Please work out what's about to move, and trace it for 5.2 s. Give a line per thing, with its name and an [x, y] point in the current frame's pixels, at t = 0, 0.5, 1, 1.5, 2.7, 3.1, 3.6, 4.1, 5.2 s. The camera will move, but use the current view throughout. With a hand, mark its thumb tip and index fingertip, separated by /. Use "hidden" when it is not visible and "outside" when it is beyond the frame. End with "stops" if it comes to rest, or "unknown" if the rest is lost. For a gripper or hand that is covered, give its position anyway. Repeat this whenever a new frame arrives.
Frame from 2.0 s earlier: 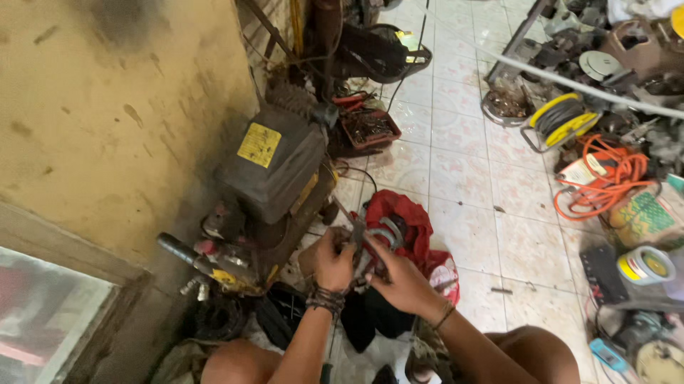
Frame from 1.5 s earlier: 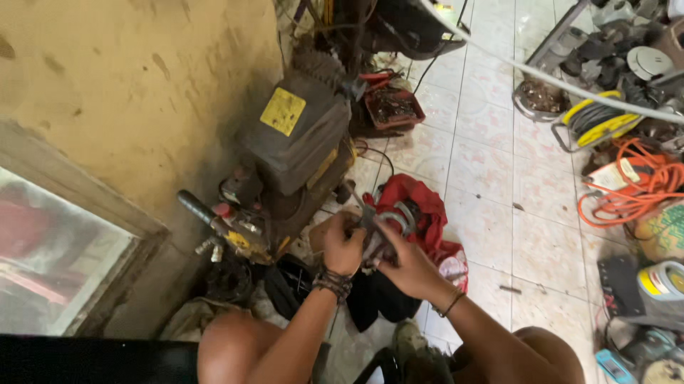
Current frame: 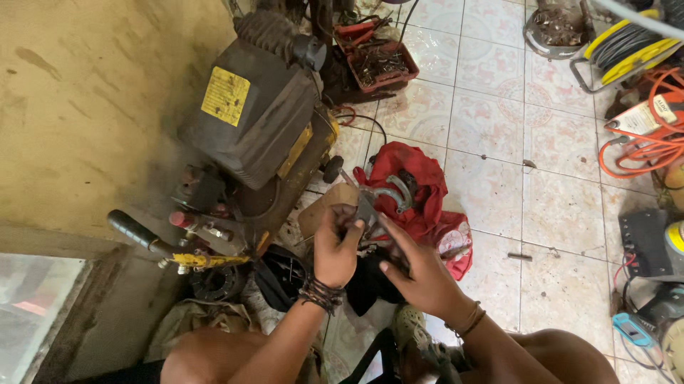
curved metal brake shoe: [363, 211] [364, 228] [366, 229] [361, 230] [375, 242] [372, 237] [373, 240] [373, 240] [364, 232]
thin hacksaw blade: [369, 205] [368, 221] [369, 223] [367, 224] [369, 222] [368, 222] [368, 221] [369, 223] [367, 227]
left hand: [359, 221]/[355, 216] [358, 237]/[357, 232] [360, 242]/[356, 234] [357, 241]/[354, 235] [371, 255]/[368, 249] [368, 251]/[365, 246] [368, 254]/[365, 246] [365, 248]/[363, 242] [355, 240]/[355, 235]
right hand: [382, 263]/[380, 215] [382, 280]/[380, 230] [383, 282]/[381, 231] [381, 284]/[378, 235] [383, 283]/[382, 233] [382, 285]/[381, 234] [382, 284]/[382, 233] [383, 286]/[378, 237] [383, 286]/[376, 238]

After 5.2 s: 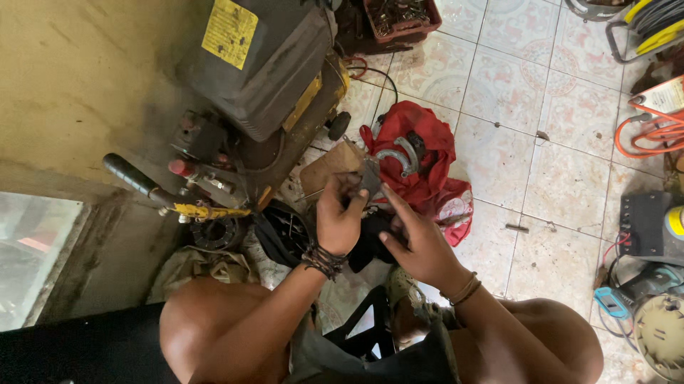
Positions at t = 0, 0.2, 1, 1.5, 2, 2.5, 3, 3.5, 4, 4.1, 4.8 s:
curved metal brake shoe: [370, 180] [375, 190] [366, 180] [372, 183] [376, 187] [380, 192] [381, 194] [381, 191] [376, 188] [364, 179] [381, 194]
left hand: [359, 187]/[359, 182] [372, 199]/[368, 190] [357, 186]/[358, 182] [364, 194]/[361, 186] [368, 198]/[366, 191] [370, 201]/[370, 196] [371, 204]/[370, 197] [372, 203]/[370, 197] [369, 196]/[367, 190] [356, 185]/[355, 185] [372, 201]/[369, 195]

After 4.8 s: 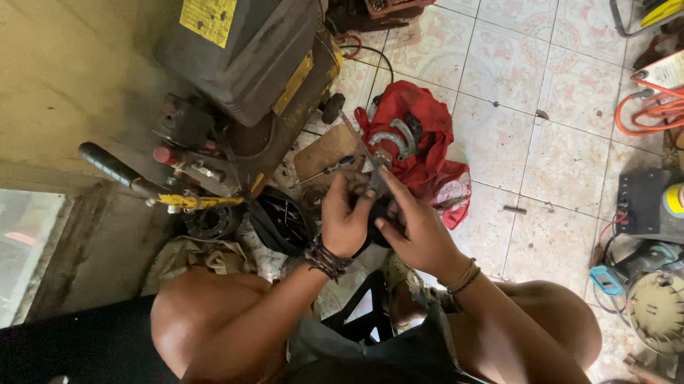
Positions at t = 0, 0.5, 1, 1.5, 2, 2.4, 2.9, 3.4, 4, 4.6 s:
curved metal brake shoe: [377, 179] [373, 136] [353, 99] [345, 110] [357, 114] [342, 104] [339, 100] [339, 104] [348, 115] [315, 83]
thin hacksaw blade: [371, 157] [372, 113] [354, 86] [340, 94] [353, 93] [351, 108] [352, 112] [354, 115] [357, 116] [388, 80]
left hand: [368, 188]/[364, 181] [360, 144]/[359, 135] [344, 111]/[339, 101] [338, 121]/[334, 114] [344, 129]/[341, 116] [333, 122]/[327, 108] [323, 117]/[320, 108] [325, 125]/[320, 112] [336, 132]/[331, 120] [296, 106]/[298, 97]
right hand: [380, 222]/[380, 170] [380, 188]/[379, 119] [363, 162]/[358, 93] [357, 171]/[350, 105] [367, 178]/[363, 106] [373, 186]/[367, 121] [371, 187]/[364, 120] [376, 189]/[369, 123] [375, 186]/[367, 120] [410, 144]/[392, 115]

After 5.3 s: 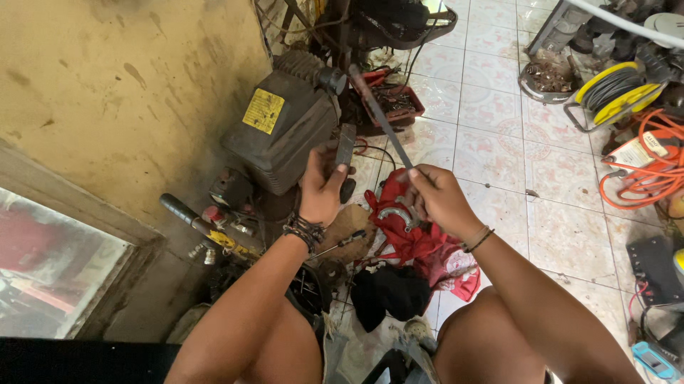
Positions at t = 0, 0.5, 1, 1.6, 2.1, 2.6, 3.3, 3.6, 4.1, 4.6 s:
thin hacksaw blade: [387, 128] [391, 119] [377, 155] [372, 166] [373, 166] [371, 169] [370, 171] [369, 169] [368, 168] [377, 171]
left hand: [340, 163]/[336, 145] [330, 155]/[335, 145] [338, 159]/[338, 137] [347, 163]/[342, 145] [347, 171]/[345, 160] [344, 161]/[322, 145] [331, 164]/[327, 152] [339, 160]/[333, 150] [342, 164]/[338, 160] [340, 163]/[341, 160]
right hand: [415, 172]/[401, 182] [416, 175]/[402, 162] [404, 187]/[391, 177] [397, 195]/[388, 185] [395, 195]/[388, 189] [398, 196]/[388, 194] [398, 201]/[389, 198] [398, 199]/[388, 196] [394, 197]/[386, 192] [403, 202]/[395, 196]

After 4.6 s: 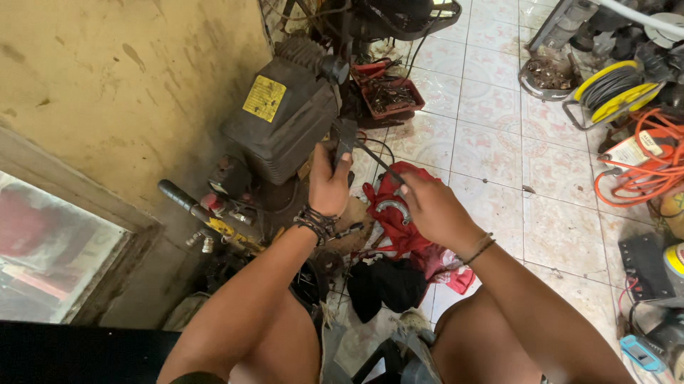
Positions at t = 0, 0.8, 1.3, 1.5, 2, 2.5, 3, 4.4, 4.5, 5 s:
left hand: [342, 152]/[343, 149] [335, 154]/[337, 150] [349, 160]/[345, 154] [333, 149]/[321, 136] [335, 154]/[334, 149] [333, 152]/[332, 149] [349, 161]/[346, 155] [338, 158]/[338, 154] [344, 159]/[342, 153] [349, 163]/[348, 159]
right hand: [406, 192]/[398, 186] [407, 194]/[399, 189] [405, 191]/[397, 188] [412, 197]/[406, 197] [405, 196]/[398, 195] [401, 197]/[394, 196] [395, 193]/[389, 193] [404, 199]/[396, 200] [401, 196]/[397, 197] [404, 197]/[402, 203]

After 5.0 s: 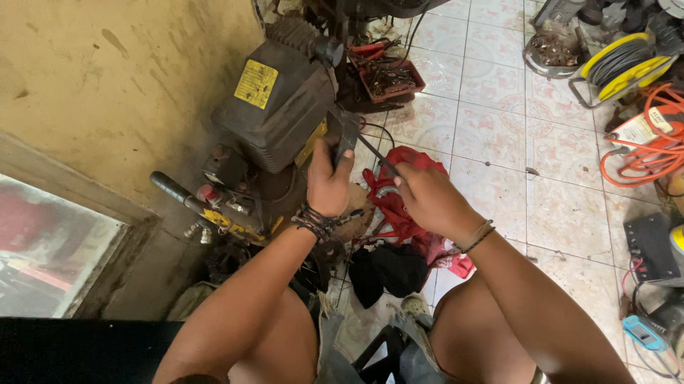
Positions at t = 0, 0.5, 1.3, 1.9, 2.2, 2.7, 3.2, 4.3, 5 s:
curved metal brake shoe: [346, 140] [356, 144] [348, 143] [357, 145] [342, 141] [363, 152] [335, 137] [359, 150] [348, 145]
left hand: [344, 150]/[342, 145] [354, 156]/[351, 150] [348, 156]/[342, 149] [354, 160]/[342, 149] [344, 152]/[335, 141] [361, 163]/[359, 156] [335, 144]/[326, 134] [357, 161]/[357, 157] [347, 159]/[343, 153]
right hand: [401, 184]/[399, 189] [392, 176]/[390, 183] [389, 184]/[388, 189] [386, 174]/[387, 180] [393, 185]/[392, 192] [389, 174]/[391, 183] [394, 190]/[396, 195] [385, 174]/[382, 179] [386, 192]/[388, 196]

